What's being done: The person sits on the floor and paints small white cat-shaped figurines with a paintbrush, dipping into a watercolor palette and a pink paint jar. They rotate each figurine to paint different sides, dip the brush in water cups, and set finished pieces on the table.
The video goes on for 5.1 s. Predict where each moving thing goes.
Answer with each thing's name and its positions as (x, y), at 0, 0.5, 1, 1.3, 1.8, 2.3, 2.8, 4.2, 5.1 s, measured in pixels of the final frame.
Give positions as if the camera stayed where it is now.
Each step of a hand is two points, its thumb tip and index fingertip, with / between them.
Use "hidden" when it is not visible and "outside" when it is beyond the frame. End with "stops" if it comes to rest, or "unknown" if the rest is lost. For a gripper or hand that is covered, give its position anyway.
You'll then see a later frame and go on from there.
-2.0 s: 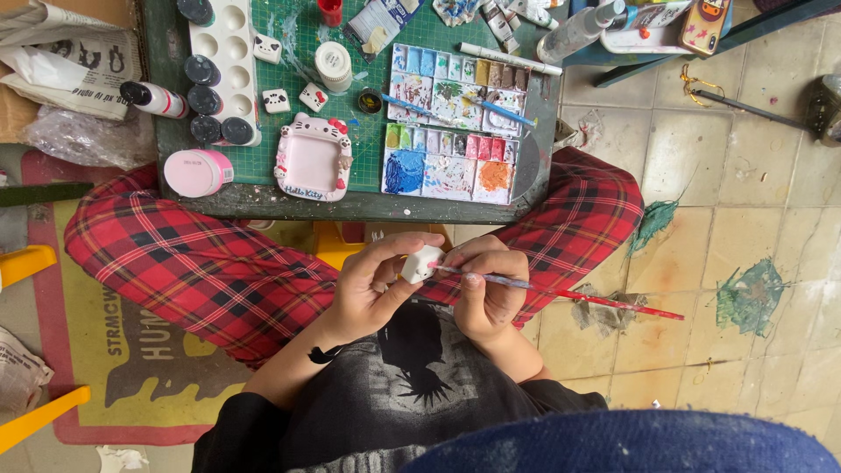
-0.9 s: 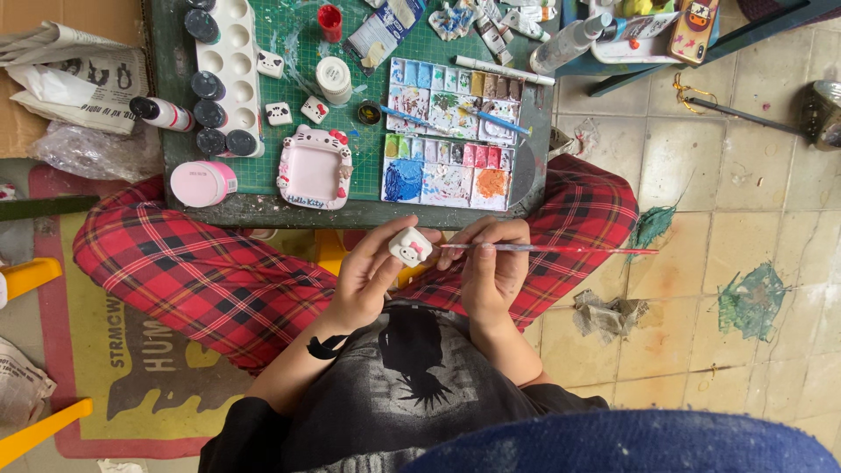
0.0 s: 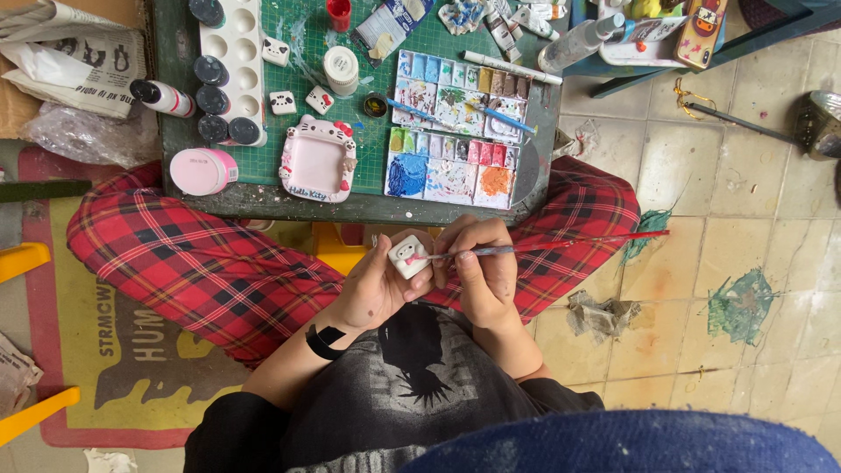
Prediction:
white cat-face cube figurine with pink bow: (409, 256) (416, 251) (417, 251) (418, 252) (417, 253) (422, 246) (424, 236) (376, 187) (393, 167)
red-handled paintbrush: (541, 246) (565, 241) (566, 239) (566, 238) (566, 240) (565, 225) (559, 224) (563, 198) (563, 197)
left hand: (376, 230)/(428, 253) (381, 225)/(439, 244) (382, 226)/(440, 241) (383, 227)/(440, 242) (380, 229)/(437, 250) (405, 256)/(431, 226) (428, 257)/(424, 214) (390, 196)/(366, 179) (410, 169)/(382, 152)

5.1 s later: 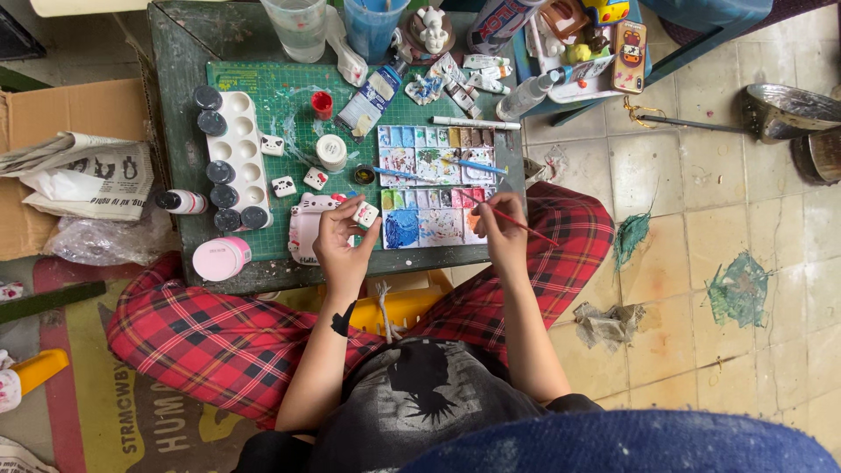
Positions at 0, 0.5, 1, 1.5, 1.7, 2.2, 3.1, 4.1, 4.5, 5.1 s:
white cat-face cube figurine with pink bow: (365, 214) (360, 226) (369, 232) (376, 231) (373, 233) (337, 231) (331, 227) (332, 228) (332, 227) (340, 224)
red-handled paintbrush: (507, 218) (529, 229) (520, 230) (512, 233) (511, 231) (507, 237) (499, 236) (484, 239) stops
left hand: (379, 214)/(355, 204) (368, 226)/(354, 206) (356, 221)/(370, 201) (365, 221)/(377, 202) (360, 220)/(376, 204) (317, 215)/(341, 203) (317, 220)/(326, 201) (316, 223)/(328, 205) (317, 221)/(327, 204) (331, 225)/(333, 201)
right hand: (485, 196)/(493, 194) (517, 201)/(516, 203) (512, 204)/(506, 202) (497, 204)/(497, 205) (493, 201)/(493, 203) (492, 210)/(491, 210) (487, 207)/(487, 208) (468, 216)/(473, 214) (471, 230)/(469, 225) (476, 226)/(474, 225)

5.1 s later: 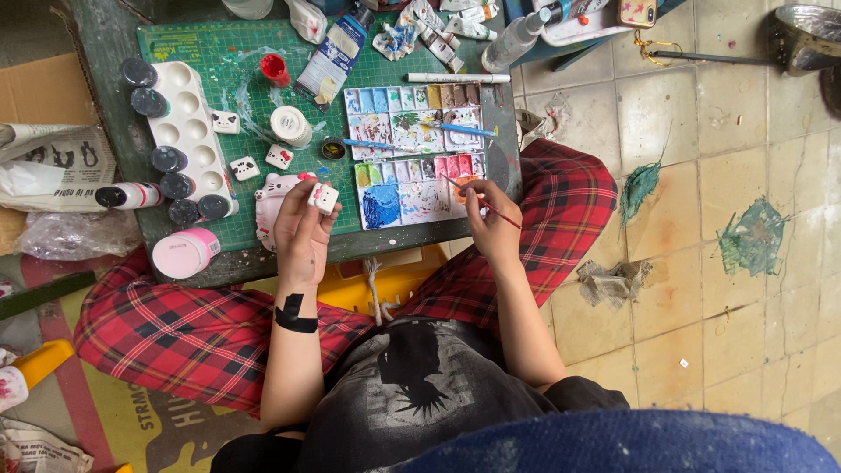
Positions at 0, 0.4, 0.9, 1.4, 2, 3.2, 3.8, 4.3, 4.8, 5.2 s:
white cat-face cube figurine with pink bow: (323, 197) (324, 197) (323, 197) (322, 198) (329, 198) (345, 198) (358, 200) (355, 201) stops
red-handled paintbrush: (482, 202) (481, 195) (485, 198) (480, 199) (474, 200) (481, 187) (482, 190) (490, 181) (486, 179) (482, 179)
left hand: (314, 199)/(314, 173) (316, 200)/(316, 172) (315, 200)/(313, 173) (314, 202)/(312, 175) (326, 207)/(318, 180) (339, 207)/(336, 175) (352, 213)/(351, 183) (350, 214)/(347, 186) (346, 212)/(343, 183) (346, 212)/(340, 181)
right hand: (470, 187)/(468, 186) (466, 184)/(464, 179) (466, 189)/(463, 183) (465, 185)/(462, 180) (460, 192)/(456, 185) (464, 176)/(462, 176) (466, 180)/(466, 178) (461, 172)/(467, 172) stops

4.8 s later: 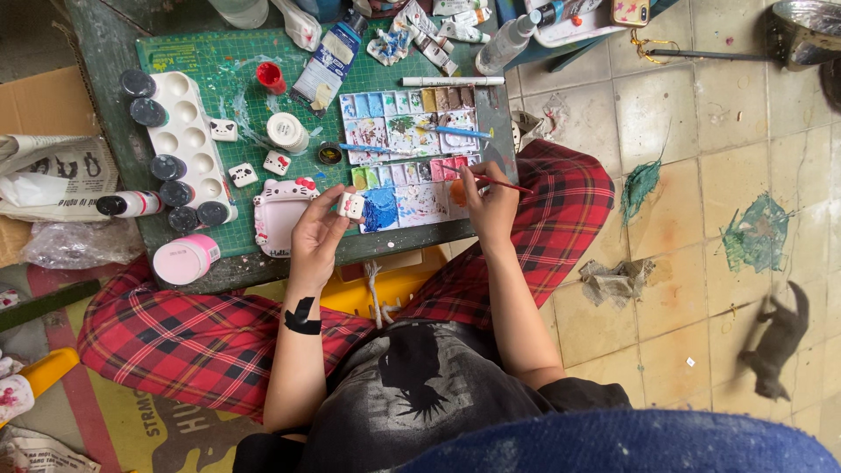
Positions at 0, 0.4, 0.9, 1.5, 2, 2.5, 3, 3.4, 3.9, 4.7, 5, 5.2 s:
white cat-face cube figurine with pink bow: (351, 205) (349, 204) (344, 206) (238, 97) (220, 83) stops
red-handled paintbrush: (486, 180) (483, 180) (482, 188) (515, 172) (528, 177) (438, 212) (425, 212) (418, 238) (481, 199) (444, 200) (478, 208) (504, 208)
pink paint jar: (193, 256) (193, 256) (193, 256) (193, 256) (193, 256) (207, 230) (387, 216) (382, 233) (445, 177) (402, 223) (396, 211) (376, 209)
round pale pink jar lid: (179, 261) (179, 261) (179, 261) (179, 261) (190, 247) (199, 235) (374, 226) (359, 240) (223, 253) (222, 232) stops
left hand: (346, 217)/(343, 187) (346, 217)/(340, 185) (346, 222)/(334, 195) (247, 105)/(240, 73) (199, 46)/(213, 5) (237, 240)/(199, 206) (405, 237)/(367, 193) (356, 211)/(378, 238) (259, 246)/(207, 238) (419, 241)/(387, 183) (413, 227)/(382, 187) (395, 224)/(364, 192)
right hand: (461, 168)/(468, 173) (457, 170)/(462, 172) (457, 177)/(462, 177) (489, 149)/(492, 147) (504, 159)/(504, 156) (404, 187)/(394, 188) (408, 184)/(402, 189) (398, 234)/(403, 226) (485, 159)/(478, 157) (440, 178)/(422, 191) (466, 180)/(457, 173) (490, 198)/(490, 193)

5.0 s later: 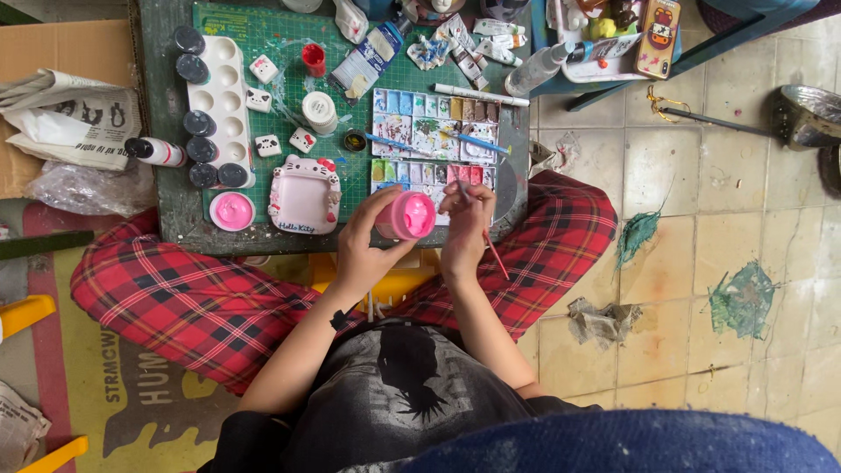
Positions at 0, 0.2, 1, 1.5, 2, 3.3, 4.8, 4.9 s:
red-handled paintbrush: (482, 230) (507, 234) (374, 232) (387, 209) (415, 216) (437, 234) (479, 222) (477, 221)
pink paint jar: (406, 215) (387, 210) (173, 217) (173, 206) (169, 220) stops
round pale pink jar lid: (233, 210) (233, 210) (233, 210) (233, 210) (233, 210) (353, 212) (352, 226) (351, 225)
left hand: (416, 237)/(395, 192) (399, 230)/(376, 193) (222, 226)/(141, 195) (223, 213)/(139, 166) (261, 221)/(219, 197) (364, 230)/(333, 197) (363, 244)/(329, 213) (362, 244)/(330, 213)
right hand: (476, 201)/(468, 193) (496, 222)/(496, 218) (356, 226)/(358, 213) (397, 205)/(383, 204) (432, 209)/(419, 215) (453, 229)/(447, 231) (474, 218)/(476, 214) (475, 219)/(476, 215)

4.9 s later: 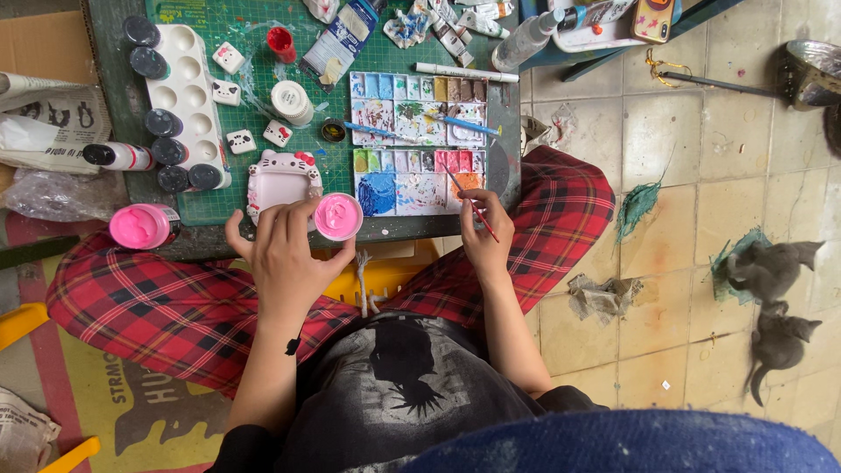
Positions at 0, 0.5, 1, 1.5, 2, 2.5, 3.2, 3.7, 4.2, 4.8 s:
red-handled paintbrush: (470, 202) (472, 201) (469, 207) (477, 202) (475, 202) (455, 235) (417, 234) (459, 207) (485, 193) (475, 206)
round pale pink jar lid: (338, 215) (335, 213) (335, 212) (336, 214) (254, 194) (330, 203) (346, 209) (347, 208) (339, 212) (337, 213)
left hand: (352, 234)/(315, 204) (349, 230)/(312, 201) (351, 228)/(314, 200) (350, 229)/(313, 201) (282, 211)/(223, 184) (343, 222)/(301, 184) (357, 233)/(324, 190) (361, 231)/(324, 190) (354, 235)/(317, 193) (352, 233)/(317, 193)
right hand: (468, 200)/(469, 196) (469, 197)/(471, 193) (468, 204)/(467, 199) (475, 196)/(474, 193) (474, 198)/(473, 192) (455, 232)/(461, 228) (413, 233)/(413, 229) (472, 205)/(466, 205) (478, 182)/(481, 179) (467, 198)/(469, 193)

